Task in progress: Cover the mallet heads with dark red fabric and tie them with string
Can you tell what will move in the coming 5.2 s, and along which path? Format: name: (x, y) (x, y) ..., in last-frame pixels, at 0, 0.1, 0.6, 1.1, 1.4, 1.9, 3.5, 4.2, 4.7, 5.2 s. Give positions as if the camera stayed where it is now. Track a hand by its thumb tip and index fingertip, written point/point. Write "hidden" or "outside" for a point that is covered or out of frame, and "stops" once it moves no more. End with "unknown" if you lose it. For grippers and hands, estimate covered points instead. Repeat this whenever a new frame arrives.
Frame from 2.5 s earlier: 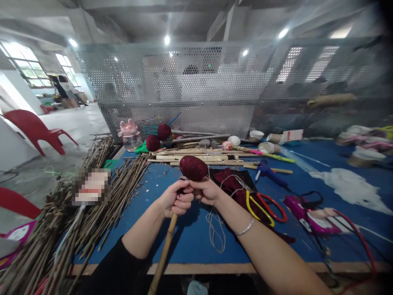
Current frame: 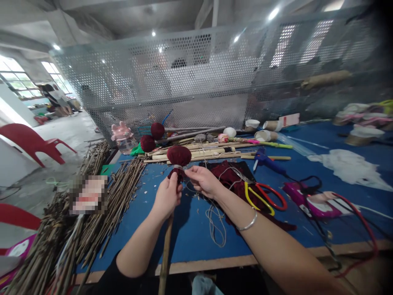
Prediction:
bamboo mallet with dark red fabric head: (179, 157) (176, 156) (187, 158) (195, 154) (188, 158) (180, 156) hidden (198, 158) (187, 161) (182, 158)
left hand: (179, 171)/(179, 183) (176, 170)/(176, 182) (180, 176)/(182, 187) (183, 166)/(179, 161) (190, 174)/(189, 170) (185, 173)/(184, 174) unknown
right hand: (184, 171)/(191, 176) (184, 171)/(192, 176) (185, 175)/(187, 175) (189, 169)/(193, 171) (186, 173)/(188, 174) (189, 170)/(190, 172) (191, 167)/(195, 170) (195, 173)/(199, 174) (184, 175)/(186, 175) (186, 172)/(187, 173)

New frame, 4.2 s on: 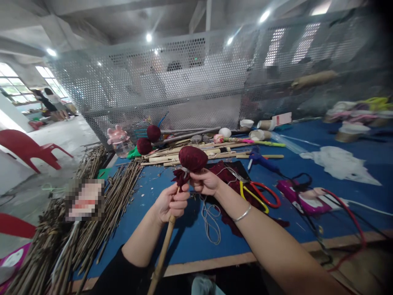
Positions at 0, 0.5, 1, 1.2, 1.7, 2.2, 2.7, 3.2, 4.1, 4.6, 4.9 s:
bamboo mallet with dark red fabric head: (193, 160) (182, 162) (177, 160) (180, 160) (179, 168) (181, 162) (181, 164) (173, 162) (185, 160) (179, 162) (178, 162)
length of grey string: (209, 215) (208, 217) (206, 213) (204, 209) (202, 217) (204, 214) (204, 216) (204, 207) stops
left hand: (181, 180)/(185, 189) (187, 175)/(185, 178) (181, 177)/(180, 183) (181, 176)/(178, 184) (178, 193)/(180, 202) (169, 175)/(173, 178) (187, 177)/(187, 185) (175, 179)/(175, 188) (187, 180)/(180, 169) (180, 179)/(179, 182) (167, 169)/(180, 183)
right hand: (190, 175)/(194, 176) (179, 177)/(181, 177) (181, 173)/(183, 174) (184, 172)/(191, 173) (181, 182)/(180, 183) (181, 172)/(185, 176) (179, 174)/(188, 180) (183, 173)/(188, 177) (182, 171)/(185, 175) stops

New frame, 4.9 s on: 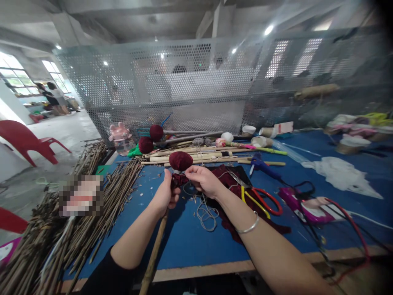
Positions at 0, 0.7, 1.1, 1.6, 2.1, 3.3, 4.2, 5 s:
bamboo mallet with dark red fabric head: (181, 162) (184, 163) (178, 159) (184, 161) (207, 180) (186, 162) (185, 165) (184, 159)
length of grey string: (204, 210) (205, 210) (204, 211) (202, 210) (215, 199) (193, 192) (189, 189) (191, 185)
left hand: (170, 168)/(182, 183) (189, 181)/(180, 189) (183, 181)/(178, 182) (182, 193)/(174, 193) (196, 193)/(192, 207) (180, 177)/(177, 189) (172, 176)/(185, 193) (180, 175)/(180, 181)
right hand: (185, 174)/(187, 175) (183, 181)/(187, 184) (181, 183)/(184, 181) (185, 181)/(189, 179) (200, 173)/(198, 167) (185, 177)/(185, 178) (186, 181)/(187, 180) (189, 176)/(192, 183)

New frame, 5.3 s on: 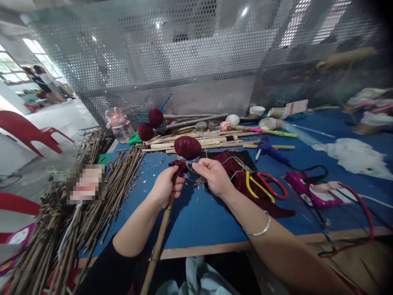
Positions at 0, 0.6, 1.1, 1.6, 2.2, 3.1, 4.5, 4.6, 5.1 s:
bamboo mallet with dark red fabric head: (187, 149) (192, 155) (191, 154) (184, 151) (196, 160) (186, 153) (182, 160) (183, 159) (189, 152)
left hand: (180, 166)/(178, 175) (189, 167)/(185, 181) (188, 167)/(184, 180) (181, 164)/(178, 177) (166, 165)/(182, 190) (193, 175)/(192, 166) (187, 182)/(184, 176) (184, 181)/(185, 178) (161, 185)/(158, 204)
right hand: (192, 164)/(204, 175) (199, 160)/(209, 174) (201, 157)/(210, 171) (190, 166)/(201, 178) (191, 177)/(190, 178) (190, 169)/(188, 173) (185, 174)/(187, 179) (186, 173)/(187, 178) (192, 165)/(194, 171)

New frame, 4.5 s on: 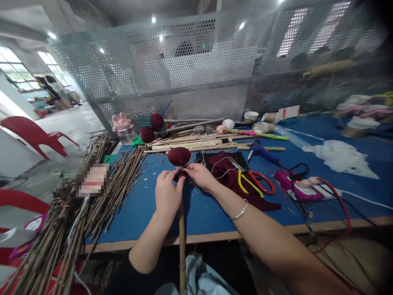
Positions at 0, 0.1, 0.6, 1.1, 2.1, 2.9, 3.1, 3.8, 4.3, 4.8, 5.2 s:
bamboo mallet with dark red fabric head: (179, 157) (180, 157) (186, 151) (186, 149) (179, 155) (185, 159) (185, 159) (182, 158) (181, 157) (190, 154) (184, 151)
length of grey string: (182, 169) (182, 169) (184, 162) (193, 162) (183, 165) (184, 171) (184, 172) (184, 169) (179, 171) (184, 167) (183, 164)
left hand: (182, 176)/(181, 171) (181, 175)/(181, 174) (160, 179)/(157, 196) (195, 155)/(185, 152) (185, 164)/(190, 170) (181, 175)/(183, 186) (179, 174)/(182, 187) (179, 177)/(179, 185) (166, 170)/(178, 188) (180, 175)/(179, 174) (180, 181)/(179, 179)
right hand: (182, 170)/(184, 174) (182, 169)/(184, 174) (188, 162)/(190, 168) (191, 164)/(189, 167) (185, 164)/(186, 170) (189, 178)/(188, 176) (190, 178)/(190, 178) (191, 169)/(190, 172) (181, 176)/(183, 175) (186, 172)/(186, 172) (186, 171)/(185, 166)

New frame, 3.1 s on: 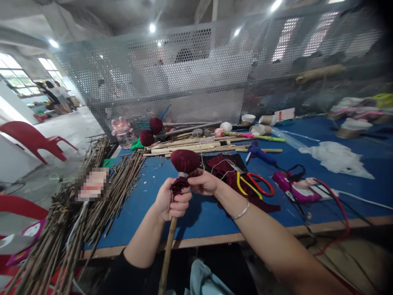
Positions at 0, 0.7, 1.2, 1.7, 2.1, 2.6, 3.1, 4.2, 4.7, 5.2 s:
bamboo mallet with dark red fabric head: (185, 162) (182, 161) (181, 160) (190, 157) (183, 154) (184, 153) (189, 156) (183, 159) (176, 159) (175, 160)
length of grey string: (184, 175) (183, 172) (179, 174) (184, 170) (182, 167) (184, 169) (186, 167) (182, 171) (175, 175) (174, 175)
left hand: (179, 177)/(182, 190) (179, 180)/(179, 187) (166, 173)/(178, 190) (180, 178)/(178, 177) (180, 184)/(179, 182) (181, 184)/(179, 190) (177, 179)/(185, 186) (180, 180)/(178, 184) (171, 180)/(172, 185) (173, 180)/(172, 184)
right hand: (189, 180)/(189, 181) (190, 172)/(189, 174) (181, 178)/(182, 178) (185, 175)/(186, 175) (185, 173)/(184, 169) (189, 177)/(190, 174) (186, 178)/(183, 179) (186, 172)/(185, 175) (179, 185)/(181, 187) (178, 184)/(182, 187)

